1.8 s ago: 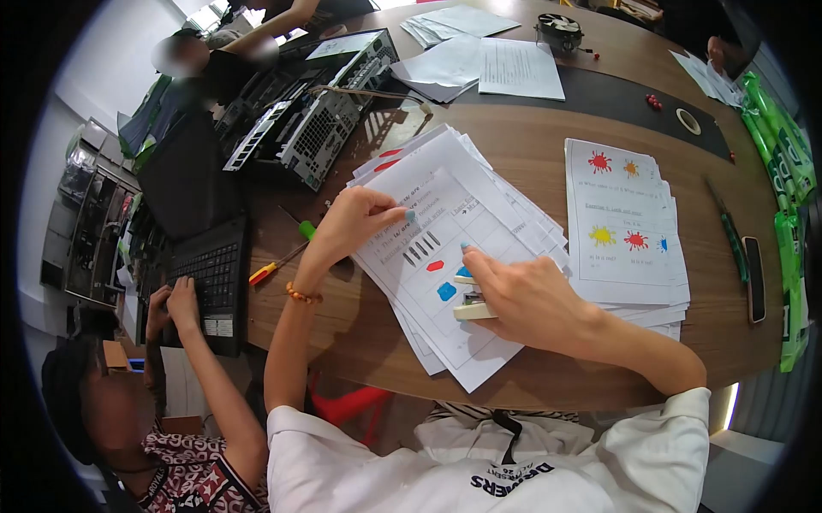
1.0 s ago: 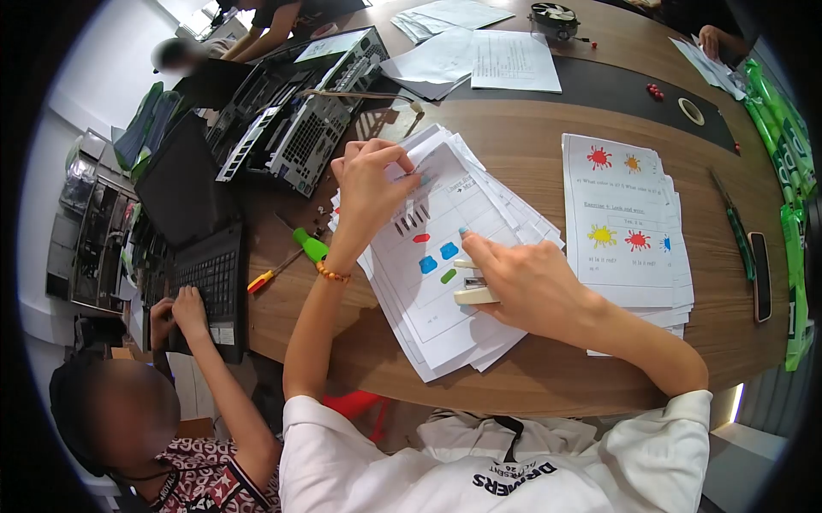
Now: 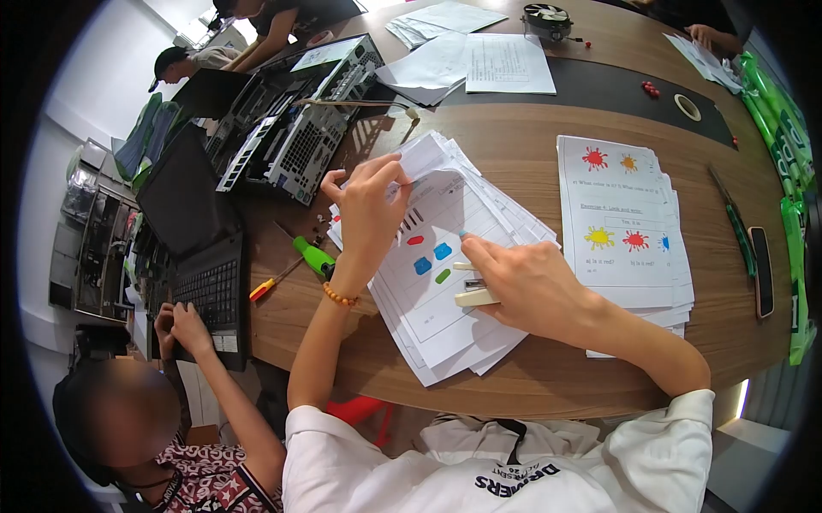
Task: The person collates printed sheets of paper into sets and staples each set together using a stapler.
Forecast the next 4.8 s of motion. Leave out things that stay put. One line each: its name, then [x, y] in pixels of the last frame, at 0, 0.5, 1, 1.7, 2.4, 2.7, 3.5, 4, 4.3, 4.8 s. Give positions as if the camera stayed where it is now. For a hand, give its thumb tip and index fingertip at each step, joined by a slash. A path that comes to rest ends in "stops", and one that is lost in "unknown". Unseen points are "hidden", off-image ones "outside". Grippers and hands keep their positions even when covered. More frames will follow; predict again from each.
cream stapler: [477, 286] [476, 288] [475, 288] [476, 291] [475, 291] [483, 216] [457, 135] [463, 138] [477, 129] [481, 139]
left hand: [405, 186]/[403, 187] [398, 180]/[395, 171] [406, 189]/[410, 173] [404, 190]/[420, 150] [405, 190]/[405, 169] [403, 183]/[407, 137] [400, 175]/[411, 136] [404, 192]/[408, 176] stops
right hand: [481, 302]/[483, 261] [482, 303]/[475, 256] [482, 305]/[478, 259] [481, 308]/[477, 254] [479, 308]/[477, 254] [471, 245]/[480, 179] [438, 155]/[450, 144] [446, 165]/[454, 153] [481, 171]/[470, 116] [486, 165]/[485, 118]

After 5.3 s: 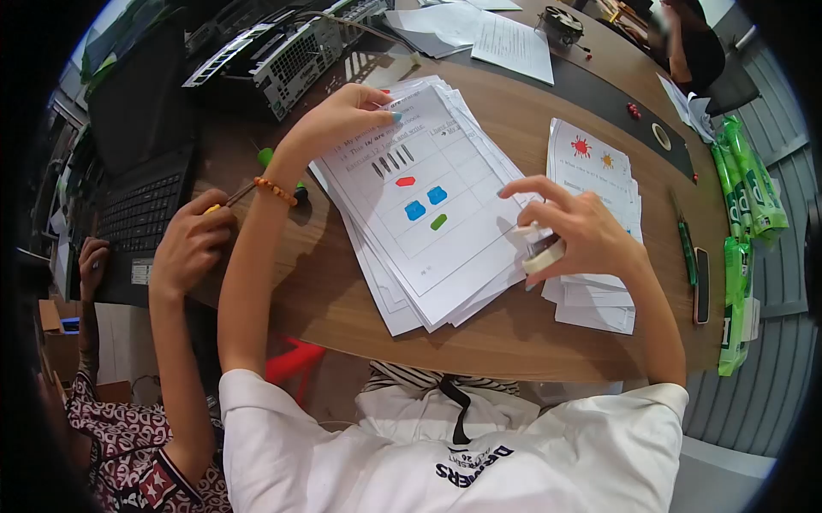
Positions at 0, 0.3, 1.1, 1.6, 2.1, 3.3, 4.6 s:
cream stapler: [543, 248] [553, 254] [546, 164] [499, 124] [500, 92] [502, 127] [604, 233]
worksheet set with pencils and blue bags pictures: [426, 199] [424, 199] [425, 206] [436, 218] [446, 222] [455, 219] [600, 205]
left hand: [394, 120]/[387, 106] [391, 121]/[386, 104] [398, 119]/[405, 102] [404, 124]/[421, 105] [417, 134]/[422, 121] [456, 132]/[456, 131] [440, 107]/[420, 80]
right hand: [531, 278]/[534, 232] [542, 274]/[544, 236] [516, 197]/[524, 163] [480, 148]/[475, 122] [469, 111]/[477, 98] [516, 152]/[528, 117] [581, 263]/[611, 225]

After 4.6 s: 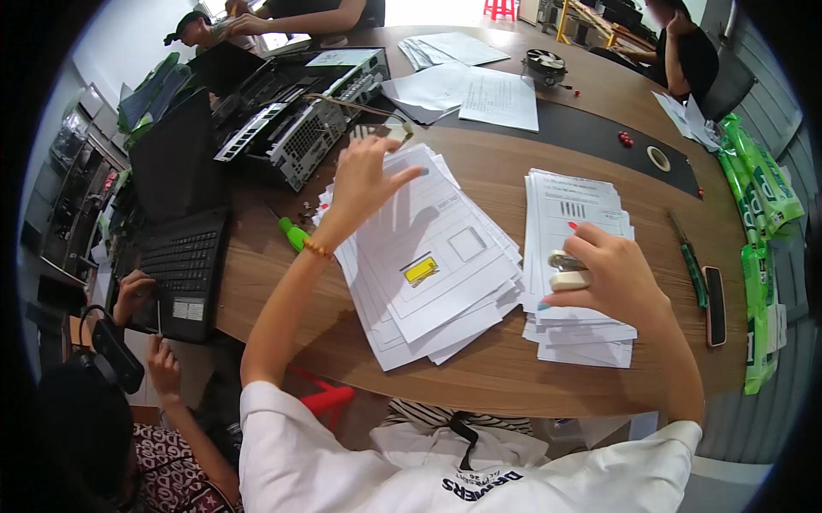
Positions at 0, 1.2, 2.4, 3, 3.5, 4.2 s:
cream stapler: [569, 271] [468, 251] [468, 255] [466, 257] [472, 242] [462, 194]
worksheet set with yellow desk picture: [417, 246] [412, 273] [414, 272] [413, 276] [412, 269] [416, 268]
left hand: [421, 174]/[403, 152] [398, 208]/[392, 198] [400, 202]/[402, 198] [396, 205]/[406, 175] [402, 207]/[418, 184] [392, 217]/[406, 212]
right hand: [546, 302]/[579, 262] [451, 275]/[479, 243] [451, 278]/[470, 233] [450, 279]/[471, 239] [456, 264]/[474, 231] [443, 161]/[442, 200]

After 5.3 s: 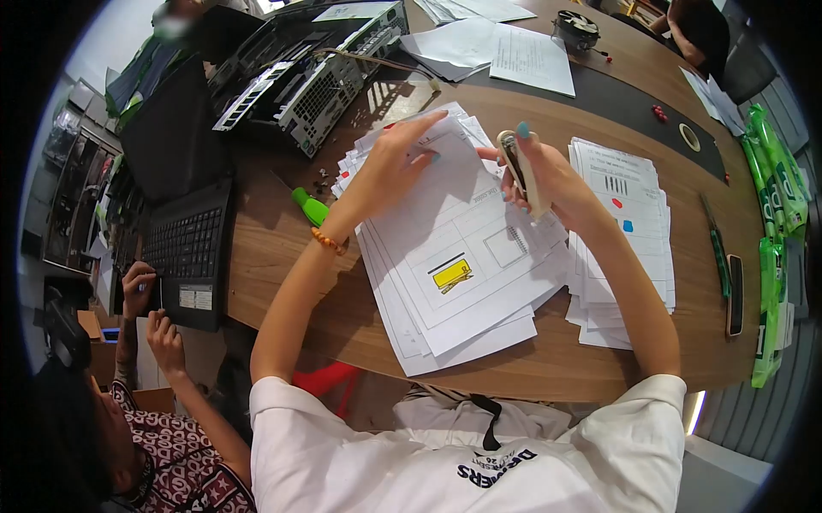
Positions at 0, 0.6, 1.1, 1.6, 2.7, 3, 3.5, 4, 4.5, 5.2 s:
cream stapler: [521, 173] [496, 228] [503, 306] [555, 135] [609, 133] [589, 135] [552, 139] [526, 154] [546, 119] [543, 149]
worksheet set with yellow desk picture: [456, 235] [441, 225] [439, 226] [458, 237] [482, 185] [471, 191] [468, 208] [453, 215] [467, 202] [460, 206]
left hand: [424, 160]/[437, 107] [423, 142]/[445, 108] [422, 143]/[443, 114] [454, 129]/[472, 98] [426, 100]/[424, 88] [422, 98]/[428, 92] [428, 115]/[433, 111] [425, 119]/[427, 114] [433, 126]/[440, 122] [430, 124]/[440, 117]
right hand: [517, 125]/[498, 170] [478, 250]/[487, 200] [490, 301]/[494, 282] [521, 167]/[537, 130] [574, 141]/[579, 124] [565, 154]/[572, 132] [541, 161]/[543, 139] [523, 170]/[516, 141] [523, 138]/[530, 117] [529, 175]/[521, 117]

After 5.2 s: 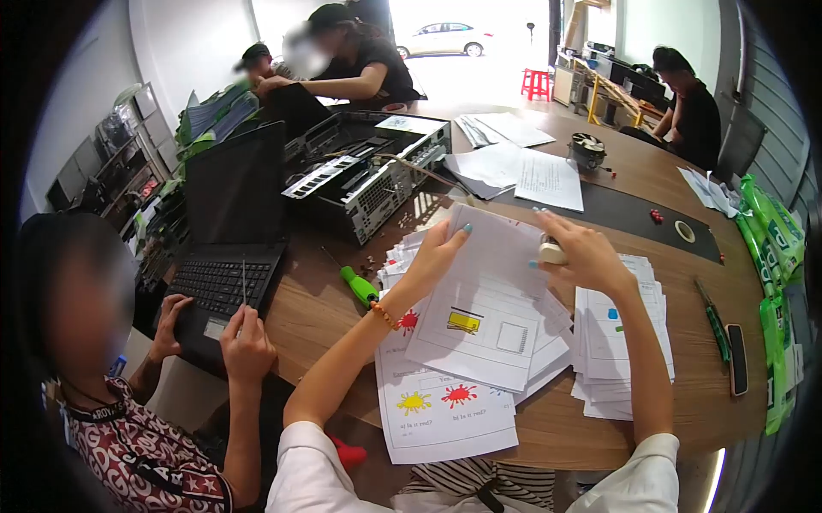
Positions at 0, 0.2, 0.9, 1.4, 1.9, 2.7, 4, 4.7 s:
cream stapler: [554, 251] [549, 257] [567, 233] [572, 244] [565, 262] [563, 265] [573, 299] [579, 295]
worksheet set with yellow desk picture: [485, 298] [480, 297] [488, 294] [490, 299] [483, 301] [496, 299] [501, 315] [499, 319]
left hand: [468, 228]/[476, 225] [467, 225]/[475, 221] [464, 220]/[474, 215] [480, 254]/[477, 245] [476, 252]/[477, 239] [498, 255]/[502, 243] [509, 276]/[515, 267] [508, 275]/[512, 260]
right hand: [541, 272]/[537, 226] [539, 277]/[535, 225] [551, 251]/[554, 243] [558, 265]/[552, 236] [555, 295]/[555, 255] [545, 288]/[569, 252] [553, 311]/[589, 296] [565, 292]/[590, 305]

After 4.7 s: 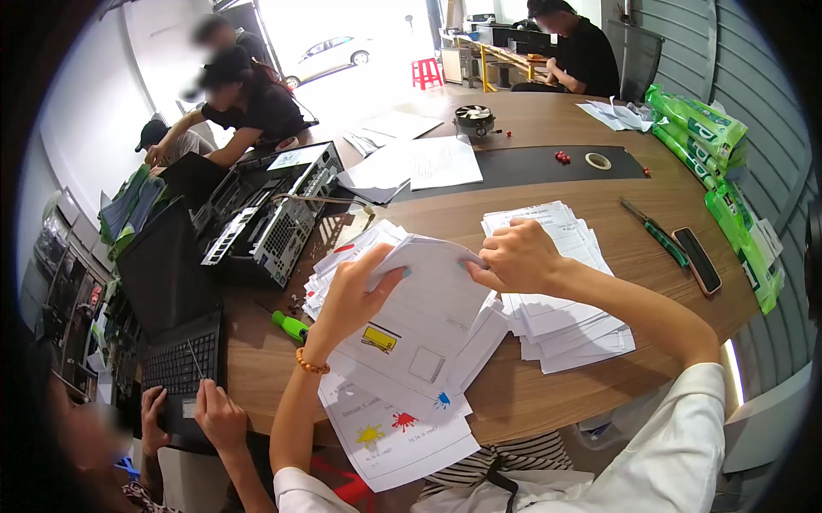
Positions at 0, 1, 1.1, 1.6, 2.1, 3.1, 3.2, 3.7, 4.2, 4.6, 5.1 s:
cream stapler: [489, 263] [600, 261] [605, 257] [633, 244] [621, 254] [434, 339] [425, 354] [435, 369] [437, 370] [443, 368] [443, 360]
worksheet set with yellow desk picture: [411, 314] [426, 286] [448, 266] [546, 256] stops
worksheet set with colorful paint splats: [383, 405] [383, 405] [383, 405] [383, 405] [385, 434] [387, 377] [388, 378] [387, 381] [387, 378] [383, 367] [385, 360]
left hand: [403, 271]/[401, 256] [387, 237]/[393, 230] [403, 224]/[408, 221] [505, 221]/[490, 222] [404, 435]/[423, 342] [400, 332]/[397, 310] [395, 322]/[386, 292] [378, 337]/[377, 308] [378, 314]/[377, 302] [366, 302]/[369, 294] [373, 293]/[378, 269]
right hand: [473, 265]/[505, 268] [608, 203]/[582, 254] [614, 203]/[589, 252] [649, 195]/[615, 228] [639, 198]/[600, 246] [427, 371]/[427, 344] [420, 375]/[413, 340] [440, 381]/[424, 343] [437, 382]/[425, 344] [444, 380]/[428, 335] [439, 374]/[425, 319]

